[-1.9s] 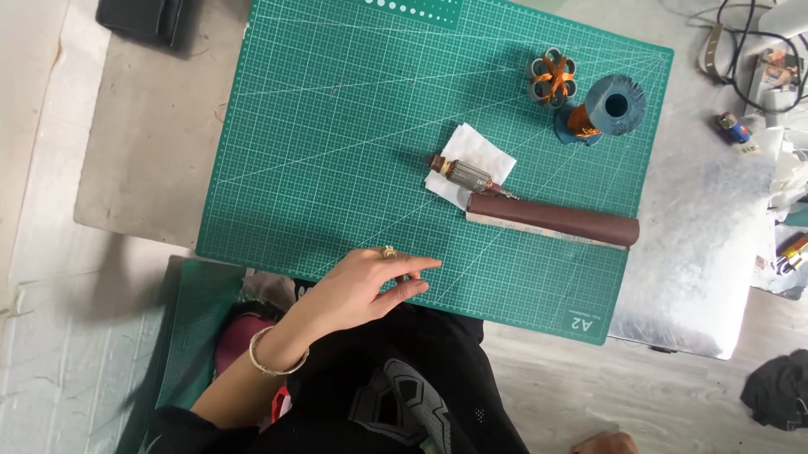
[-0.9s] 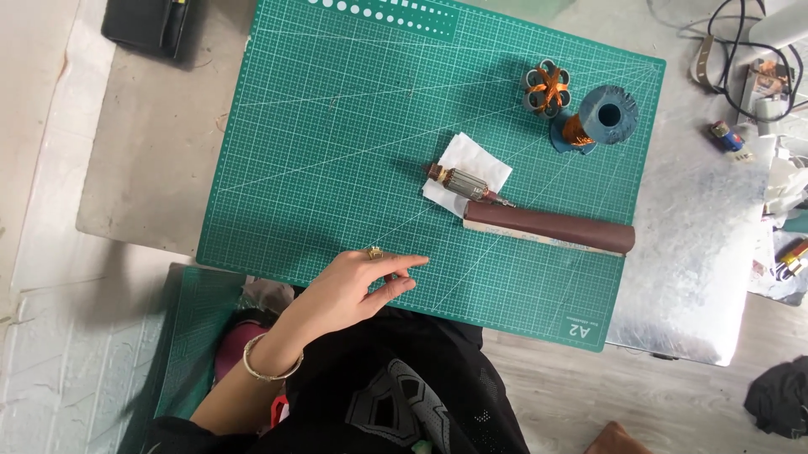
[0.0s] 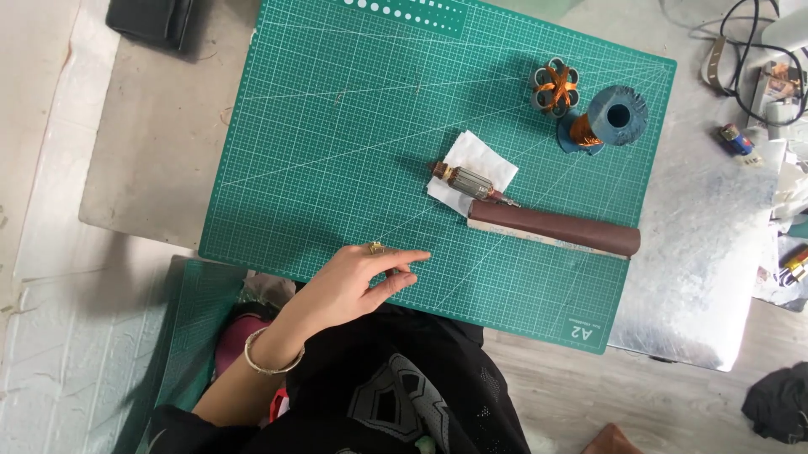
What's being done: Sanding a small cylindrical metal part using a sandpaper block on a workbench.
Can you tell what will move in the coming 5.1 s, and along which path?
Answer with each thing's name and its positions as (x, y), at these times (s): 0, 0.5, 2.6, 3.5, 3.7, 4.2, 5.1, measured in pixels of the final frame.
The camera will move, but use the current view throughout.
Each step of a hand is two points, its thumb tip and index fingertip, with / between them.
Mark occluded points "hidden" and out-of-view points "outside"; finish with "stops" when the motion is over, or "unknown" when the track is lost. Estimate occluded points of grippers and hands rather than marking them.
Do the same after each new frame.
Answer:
brown sandpaper roll: (554, 228) (554, 228) (554, 228) (574, 231) stops
left hand: (413, 282)/(429, 260) (413, 283)/(429, 261) (394, 269)/(412, 242) (519, 325)/(555, 299) (537, 361)/(578, 334) (545, 418)/(593, 387) unknown
right hand: (713, 403)/(663, 421) (647, 392)/(610, 420) outside (511, 241)/(515, 206) (516, 244)/(520, 208) (519, 242)/(521, 206) (517, 249)/(525, 204)

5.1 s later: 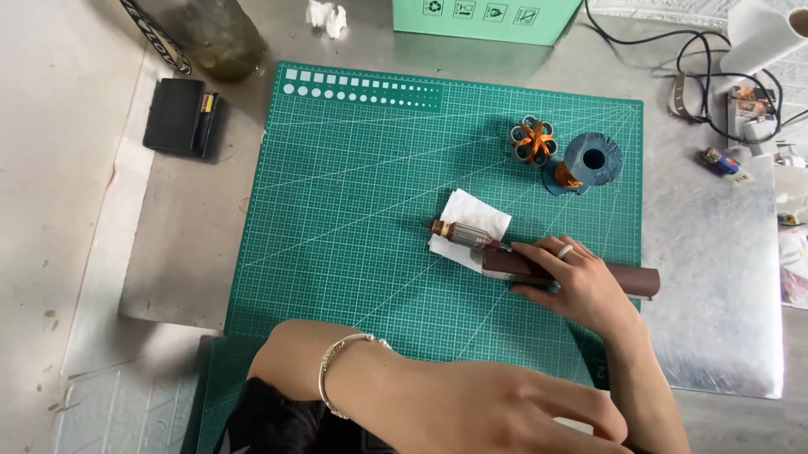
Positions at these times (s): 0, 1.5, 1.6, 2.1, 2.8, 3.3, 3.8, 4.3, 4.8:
brown sandpaper roll: (571, 271) (571, 252) (563, 248) (569, 245) (570, 243) (558, 248) (554, 254) (549, 260) (563, 254)
right hand: (516, 290)/(516, 246) (515, 247)/(496, 221) (505, 247)/(490, 223) (520, 236)/(504, 209) (513, 238)/(507, 209) (493, 253)/(490, 225) (494, 250)/(502, 229) (485, 263)/(479, 235) (508, 248)/(495, 229)

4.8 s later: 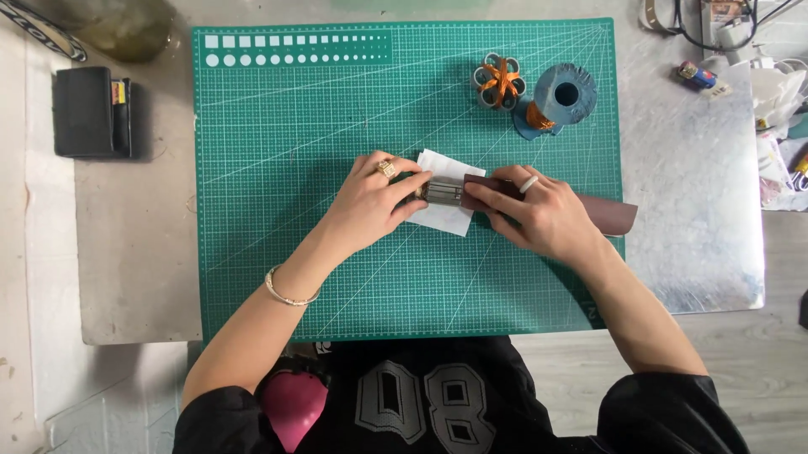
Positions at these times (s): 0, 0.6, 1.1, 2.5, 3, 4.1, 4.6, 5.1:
brown sandpaper roll: (549, 207) (537, 200) (540, 198) (532, 202) (528, 194) (531, 196) stops
right hand: (490, 209)/(474, 190) (478, 211)/(461, 192) (482, 207)/(462, 188) (473, 208)/(460, 195) (469, 207)/(455, 191) (469, 208)/(456, 191) (474, 203)/(457, 190) (485, 202)/(466, 194)

